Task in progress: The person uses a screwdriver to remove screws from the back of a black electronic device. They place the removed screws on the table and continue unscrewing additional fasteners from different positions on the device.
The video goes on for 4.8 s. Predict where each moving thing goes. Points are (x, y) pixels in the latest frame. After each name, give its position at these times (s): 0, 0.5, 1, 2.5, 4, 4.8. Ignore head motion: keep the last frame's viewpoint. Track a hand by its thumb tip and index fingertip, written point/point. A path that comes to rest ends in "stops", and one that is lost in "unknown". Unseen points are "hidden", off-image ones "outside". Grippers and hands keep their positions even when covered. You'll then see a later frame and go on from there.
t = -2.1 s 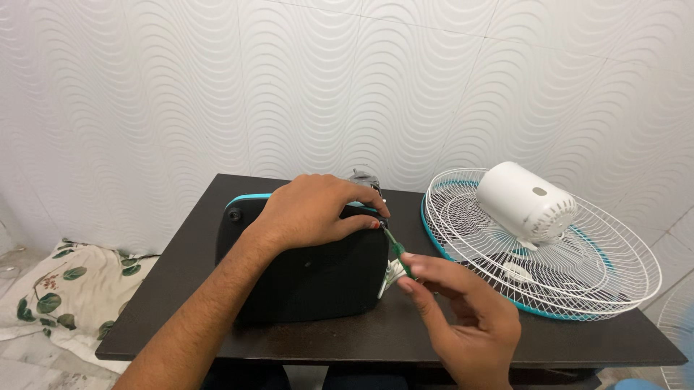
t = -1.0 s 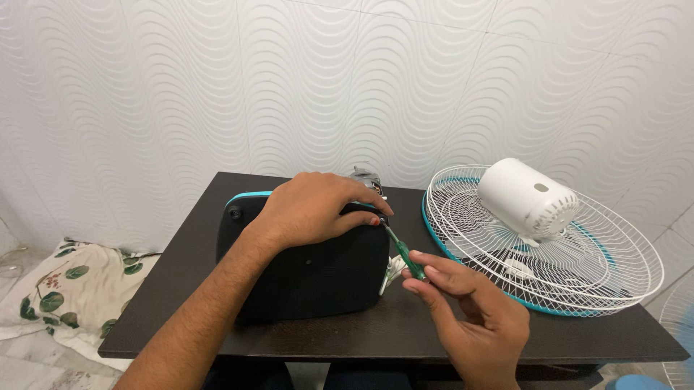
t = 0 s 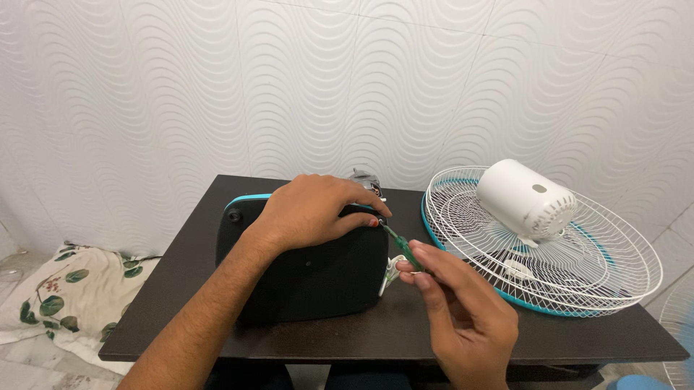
right hand: (420, 275)/(419, 247) (414, 275)/(429, 259) (416, 280)/(419, 256) (414, 267)/(431, 246) (412, 268)/(417, 242) (413, 271)/(408, 237)

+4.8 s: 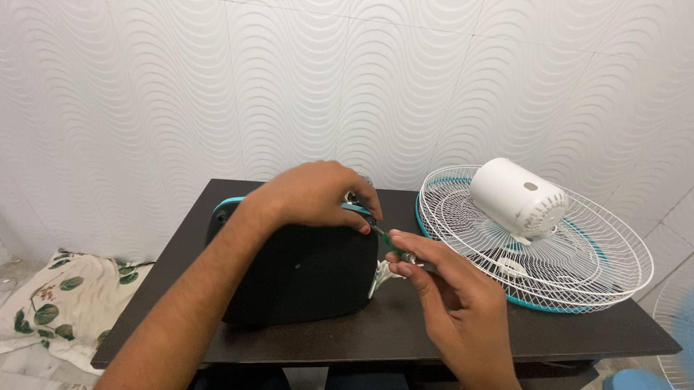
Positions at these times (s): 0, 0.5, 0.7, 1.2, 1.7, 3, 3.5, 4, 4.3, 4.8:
green-handled screwdriver: (391, 244) (391, 245) (384, 244) (389, 246) (385, 245) (381, 247) (389, 242) (392, 242) (380, 246) (377, 240)
right hand: (404, 271)/(400, 237) (403, 265)/(408, 252) (395, 270)/(399, 246) (397, 271)/(402, 251) (393, 268)/(399, 247) (386, 265)/(391, 258) (401, 266)/(401, 238) (403, 265)/(408, 242) (386, 268)/(393, 249) (386, 273)/(385, 249)

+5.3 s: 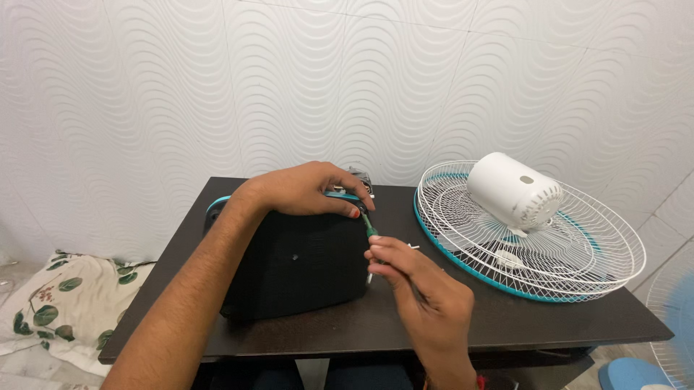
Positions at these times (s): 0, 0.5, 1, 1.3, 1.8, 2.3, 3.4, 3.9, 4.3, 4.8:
green-handled screwdriver: (371, 231) (383, 229) (389, 231) (388, 233) (387, 235) (384, 235) (372, 230) (379, 230) (384, 231) (389, 235)
right hand: (378, 267)/(378, 246) (395, 251)/(400, 236) (395, 251)/(408, 235) (394, 251)/(408, 238) (392, 252)/(409, 242) (384, 241)/(402, 253) (383, 258)/(375, 240) (385, 247)/(394, 225) (389, 248)/(401, 232) (396, 250)/(401, 230)

